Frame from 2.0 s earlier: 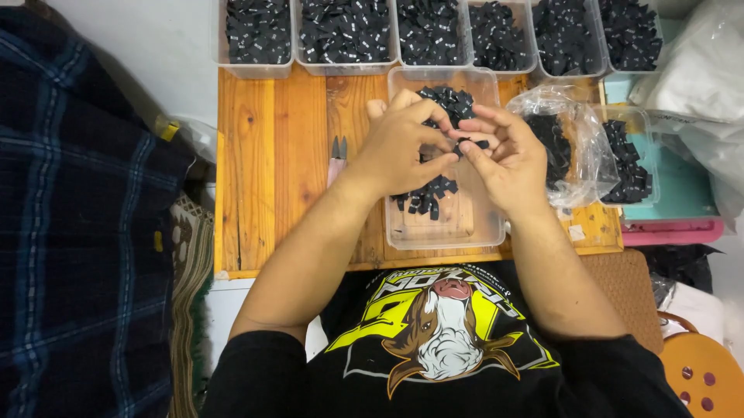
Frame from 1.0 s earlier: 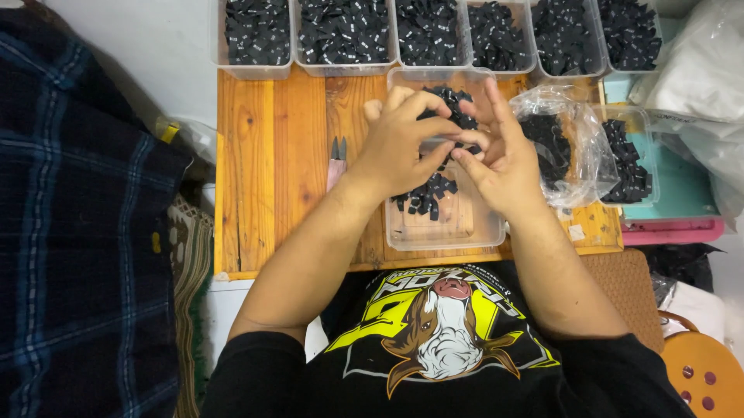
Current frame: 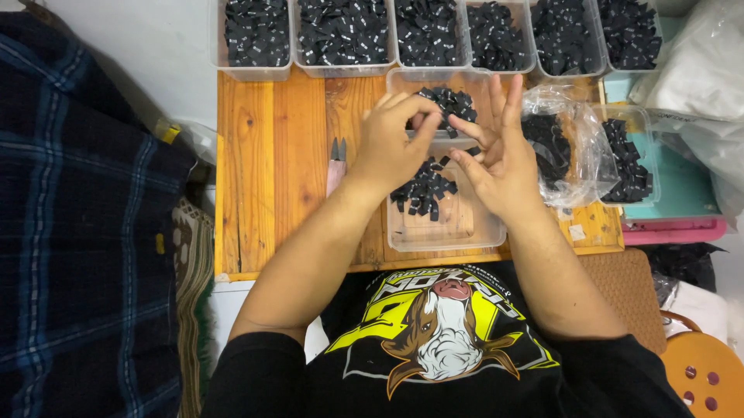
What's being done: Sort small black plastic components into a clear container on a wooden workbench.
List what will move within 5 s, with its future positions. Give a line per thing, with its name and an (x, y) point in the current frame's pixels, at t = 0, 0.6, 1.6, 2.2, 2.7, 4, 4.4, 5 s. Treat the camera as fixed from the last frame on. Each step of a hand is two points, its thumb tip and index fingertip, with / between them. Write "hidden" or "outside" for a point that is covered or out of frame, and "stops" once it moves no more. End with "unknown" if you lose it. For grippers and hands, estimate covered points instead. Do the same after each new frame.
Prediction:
bunch of small black pieces: (470, 151) (463, 159) (451, 137) (461, 134) hidden hidden hidden hidden
bunch of small black pieces: hidden hidden hidden hidden hidden hidden (432, 158) (447, 136)
left hand: (436, 114)/(441, 123) (458, 161)/(466, 153) (448, 128)/(447, 137) (441, 122)/(436, 131) (424, 124)/(435, 104) (421, 129)/(431, 122) (422, 119)/(435, 122) (435, 126)/(435, 133)
right hand: (452, 149)/(523, 79) (450, 154)/(524, 107) (449, 147)/(452, 145) (462, 136)/(464, 136) (457, 134)/(460, 141) (428, 194)/(424, 174) (429, 161)/(430, 153) (450, 142)/(454, 142)

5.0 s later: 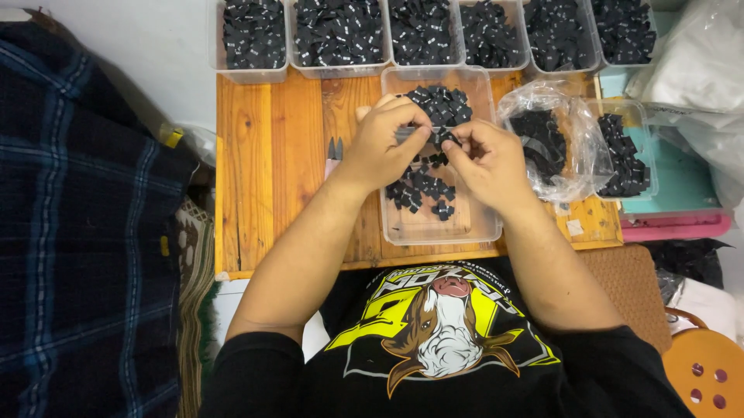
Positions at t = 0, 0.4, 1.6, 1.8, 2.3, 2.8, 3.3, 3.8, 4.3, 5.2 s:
left hand: (431, 129)/(431, 135) (427, 115)/(431, 116) (434, 121)/(434, 119) (445, 137)/(438, 134) (438, 131)/(432, 138) (433, 119)/(430, 123) (440, 140)/(439, 136) (437, 141)/(436, 142) (436, 143)/(432, 145) (434, 138)/(429, 140)

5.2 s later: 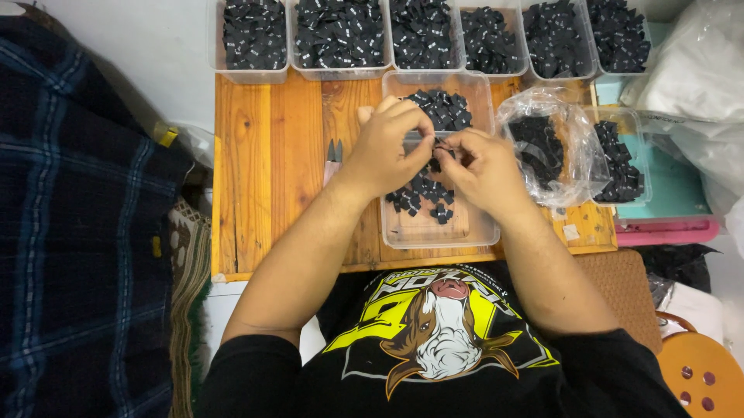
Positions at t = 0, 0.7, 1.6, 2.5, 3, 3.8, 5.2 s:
left hand: (433, 140)/(429, 143) (440, 150)/(433, 146) (432, 139)/(439, 136) (438, 143)/(436, 143) (425, 130)/(434, 119) (428, 126)/(428, 127) (427, 122)/(434, 94)
right hand: (440, 151)/(441, 149) (447, 143)/(445, 141) (444, 151)/(441, 141) (444, 149)/(443, 134) (447, 145)/(444, 135) (451, 144)/(449, 127) (449, 146)/(448, 125)

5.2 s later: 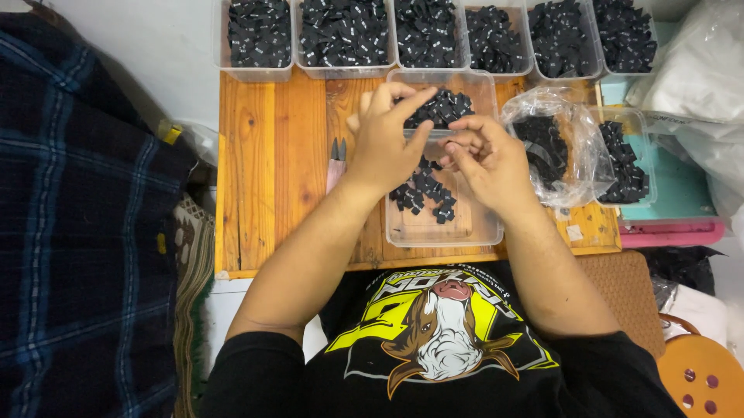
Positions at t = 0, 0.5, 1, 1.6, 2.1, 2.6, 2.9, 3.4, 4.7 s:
left hand: (430, 123)/(438, 95) (450, 143)/(444, 143) (443, 139)/(438, 142) (442, 134)/(436, 134) (446, 142)/(451, 133) (426, 117)/(432, 116) (417, 121)/(431, 99) (423, 121)/(431, 103) (428, 146)/(438, 142)
right hand: (452, 146)/(451, 126) (457, 148)/(455, 116) (453, 148)/(449, 117) (449, 148)/(450, 122) (453, 146)/(454, 116) (428, 169)/(438, 157) (422, 197)/(420, 170) (431, 188)/(424, 183) (440, 156)/(458, 151)

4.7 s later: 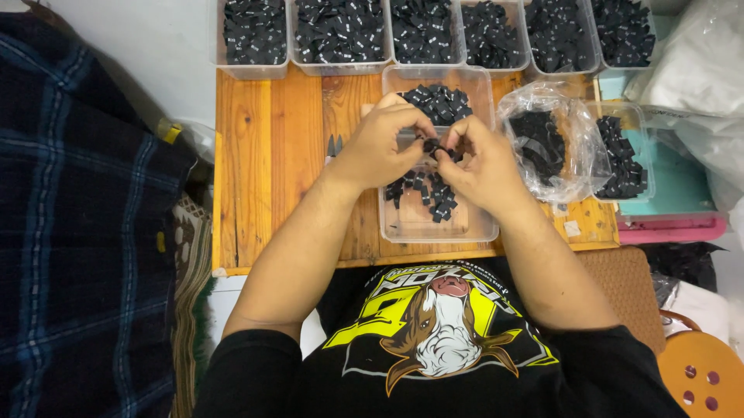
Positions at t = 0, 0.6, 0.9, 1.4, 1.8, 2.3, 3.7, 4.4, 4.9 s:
left hand: (423, 144)/(433, 140) (421, 122)/(427, 123) (423, 124)/(428, 121) (430, 135)/(426, 121) (426, 131)/(425, 121) (424, 120)/(422, 116) (423, 148)/(426, 145) (435, 154)/(432, 145) (434, 144)/(434, 145)
right hand: (437, 154)/(454, 149) (431, 167)/(444, 161) (432, 164)/(434, 150) (433, 157)/(430, 137) (437, 158)/(439, 125) (432, 160)/(426, 132) (439, 154)/(459, 143) (432, 152)/(431, 145) (437, 153)/(434, 152)

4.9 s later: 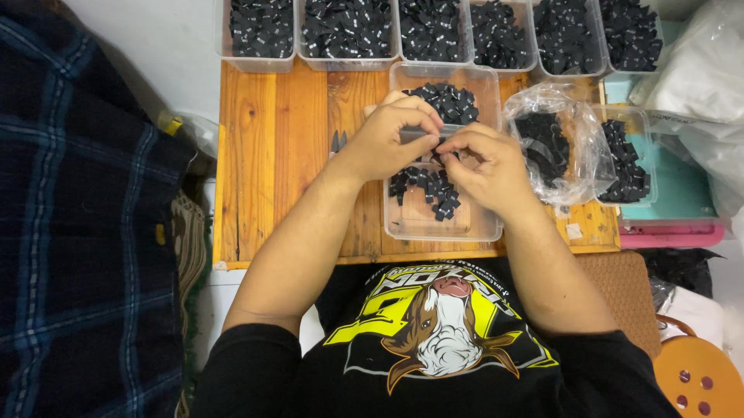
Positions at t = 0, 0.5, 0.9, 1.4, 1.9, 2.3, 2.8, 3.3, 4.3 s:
bunch of small black pieces: (443, 154) (439, 159) (442, 147) (440, 139) (434, 160) (441, 138) (440, 142) (446, 138) (441, 146)
left hand: (441, 143)/(440, 144) (439, 127)/(434, 132) (434, 114)/(435, 120) (439, 123)/(439, 129) (423, 107)/(423, 111) (441, 130)/(440, 126) (434, 119)/(429, 116) (444, 143)/(439, 133) (424, 112)/(430, 105)
right hand: (443, 153)/(440, 151) (440, 156)/(437, 155) (448, 148)/(455, 118) (444, 147)/(445, 139) (431, 164)/(428, 159) (449, 146)/(445, 136) (447, 144)/(445, 134) (452, 139)/(446, 130) (447, 143)/(445, 133)

